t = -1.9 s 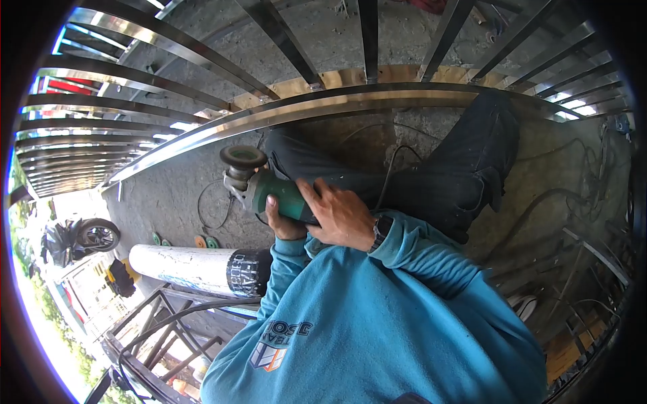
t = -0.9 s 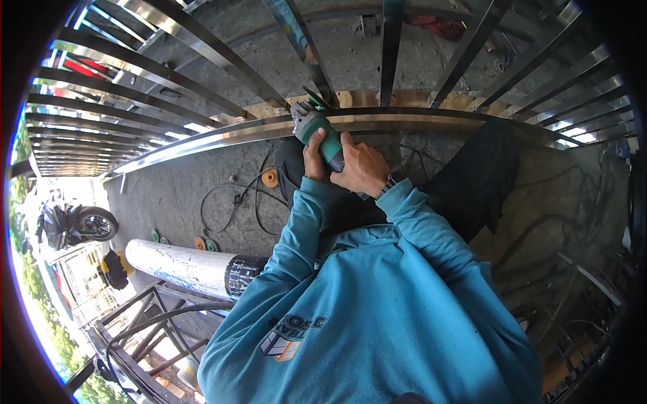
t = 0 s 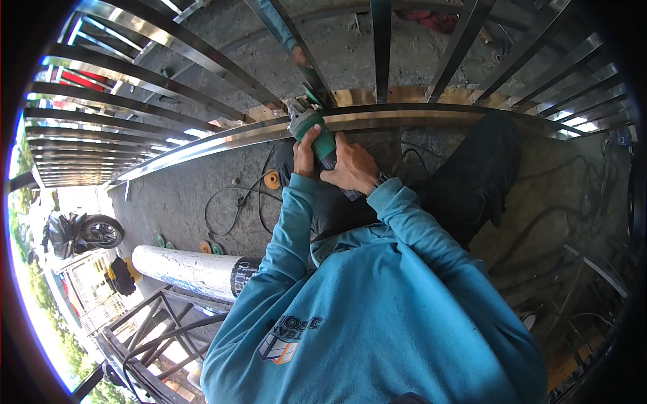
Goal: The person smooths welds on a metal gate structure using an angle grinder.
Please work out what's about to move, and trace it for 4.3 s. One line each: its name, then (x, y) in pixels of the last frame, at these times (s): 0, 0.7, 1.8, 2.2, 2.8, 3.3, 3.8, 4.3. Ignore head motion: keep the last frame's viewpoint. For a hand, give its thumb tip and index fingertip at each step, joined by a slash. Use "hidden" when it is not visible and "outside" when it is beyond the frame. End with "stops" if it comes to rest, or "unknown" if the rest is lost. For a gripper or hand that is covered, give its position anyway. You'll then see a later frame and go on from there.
green angle grinder: (315, 133) (298, 187) (362, 139) (355, 132) (354, 125) (362, 129) (378, 146) (366, 131)
left hand: (314, 127)/(322, 127) (303, 188)/(306, 177) (371, 205)/(346, 170) (359, 184)/(339, 156) (354, 173)/(335, 153) (373, 180)/(350, 154) (393, 208)/(366, 171) (370, 181)/(352, 154)
right hand: (327, 173)/(340, 140) (327, 222)/(325, 179) (370, 137)/(350, 135) (355, 125)/(344, 135) (353, 113)/(348, 122) (359, 118)/(353, 131) (377, 137)/(367, 153) (367, 114)/(357, 132)

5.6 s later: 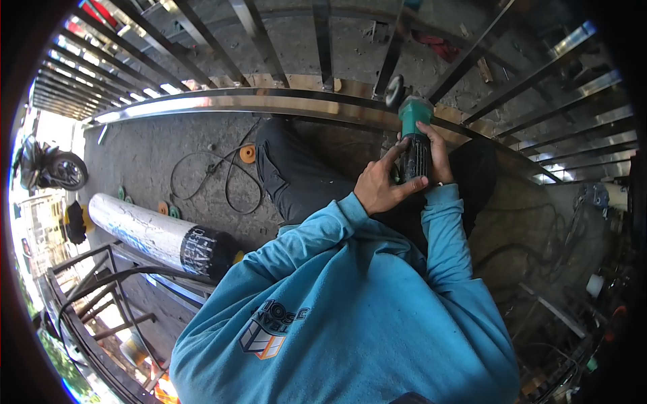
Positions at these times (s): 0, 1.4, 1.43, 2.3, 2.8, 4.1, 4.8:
green angle grinder: (414, 131) (412, 139) (412, 140) (398, 145) (397, 146) (397, 131) (363, 113)
left hand: (424, 184)/(400, 140) (420, 193)/(397, 156) (420, 194)/(398, 156) (397, 204)/(383, 165) (394, 205)/(380, 166) (428, 201)/(393, 150) (374, 174)/(353, 132)
right hand: (420, 121)/(404, 132) (418, 128)/(405, 137) (418, 128)/(404, 137) (406, 141)/(388, 145) (404, 142)/(387, 145) (392, 148)/(412, 124) (357, 123)/(380, 78)

